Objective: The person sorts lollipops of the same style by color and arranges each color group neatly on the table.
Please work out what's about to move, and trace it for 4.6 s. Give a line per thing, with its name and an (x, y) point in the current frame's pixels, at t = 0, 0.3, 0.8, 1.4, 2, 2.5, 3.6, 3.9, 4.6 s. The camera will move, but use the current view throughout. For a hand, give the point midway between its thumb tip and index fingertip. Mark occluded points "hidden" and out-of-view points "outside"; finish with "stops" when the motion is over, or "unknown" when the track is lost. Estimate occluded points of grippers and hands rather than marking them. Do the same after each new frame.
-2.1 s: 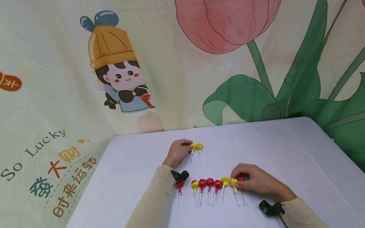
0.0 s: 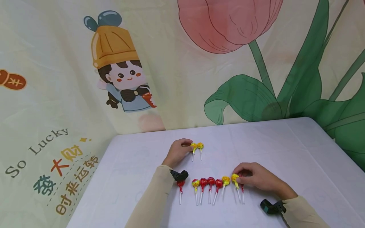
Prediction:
yellow lollipop: (236, 181) (236, 178) (235, 172) (234, 167) (233, 159) (231, 154) (228, 150) (226, 147) (223, 146)
left hand: (183, 144) (182, 145) (179, 149) (180, 157) (182, 164) (184, 167) (186, 174) (187, 176) (187, 178)
right hand: (224, 176) (224, 172) (224, 167) (222, 162) (222, 154) (219, 149) (217, 145) (215, 142) (211, 141)

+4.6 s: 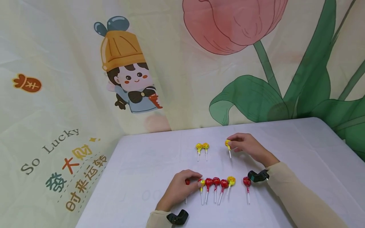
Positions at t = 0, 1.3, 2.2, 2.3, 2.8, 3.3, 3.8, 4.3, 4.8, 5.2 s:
yellow lollipop: (228, 146) (226, 143) (220, 145) (218, 145) (215, 145) (213, 147) stops
right hand: (217, 141) (215, 138) (208, 140) (207, 140) (204, 141) (202, 143) stops

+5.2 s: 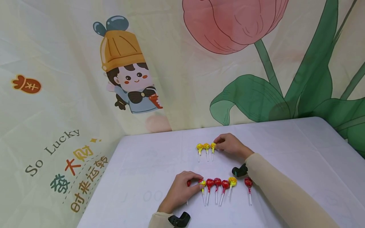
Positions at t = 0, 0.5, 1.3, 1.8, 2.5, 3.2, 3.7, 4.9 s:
yellow lollipop with red patch: (203, 186) (203, 186) (202, 186) (202, 183) (199, 177) (198, 171) (194, 169) (193, 165)
left hand: (194, 180) (194, 180) (192, 178) (192, 176) (190, 171) (188, 165) (184, 162) (183, 159)
right hand: (204, 144) (204, 144) (207, 144) (208, 144) (211, 142) (219, 144) (223, 147) (223, 164)

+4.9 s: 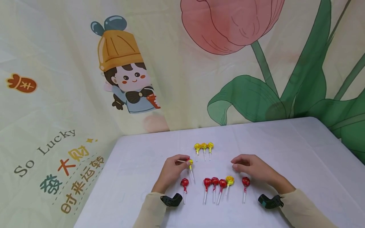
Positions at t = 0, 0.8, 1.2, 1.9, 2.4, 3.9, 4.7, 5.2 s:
yellow lollipop with red patch: (190, 165) (191, 160) (190, 157) (190, 152) (190, 151) stops
left hand: (180, 159) (182, 154) (181, 151) (181, 146) stops
right hand: (221, 164) (222, 172) (222, 174) (221, 176) stops

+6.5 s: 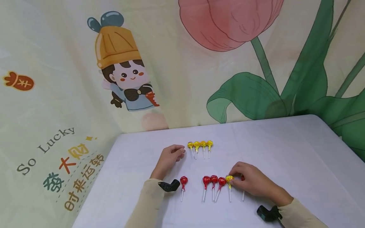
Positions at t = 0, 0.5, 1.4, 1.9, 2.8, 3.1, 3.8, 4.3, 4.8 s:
yellow lollipop: (229, 182) (230, 181) (232, 179) (232, 179) (232, 177) (232, 177) (232, 175) (232, 170) (232, 163)
left hand: (175, 147) (175, 155) (174, 164) (171, 167) (173, 174) (174, 175) stops
right hand: (218, 178) (219, 176) (220, 175) (220, 174) (220, 172) (220, 171) (221, 169) (221, 165) (220, 159)

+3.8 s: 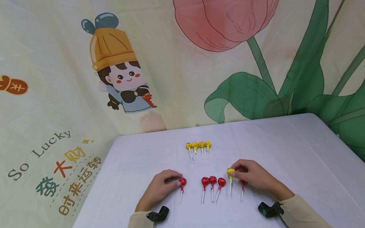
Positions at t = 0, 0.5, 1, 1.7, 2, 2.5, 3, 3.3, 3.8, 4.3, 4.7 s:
yellow lollipop: (231, 175) (231, 171) (230, 163) (230, 156) (229, 155) (228, 152) (227, 148) (226, 147) (225, 146) (222, 146) (219, 146)
right hand: (219, 170) (220, 166) (218, 159) (218, 151) (217, 150) (217, 147) (215, 143) (214, 142) (213, 142) (211, 141) (208, 141)

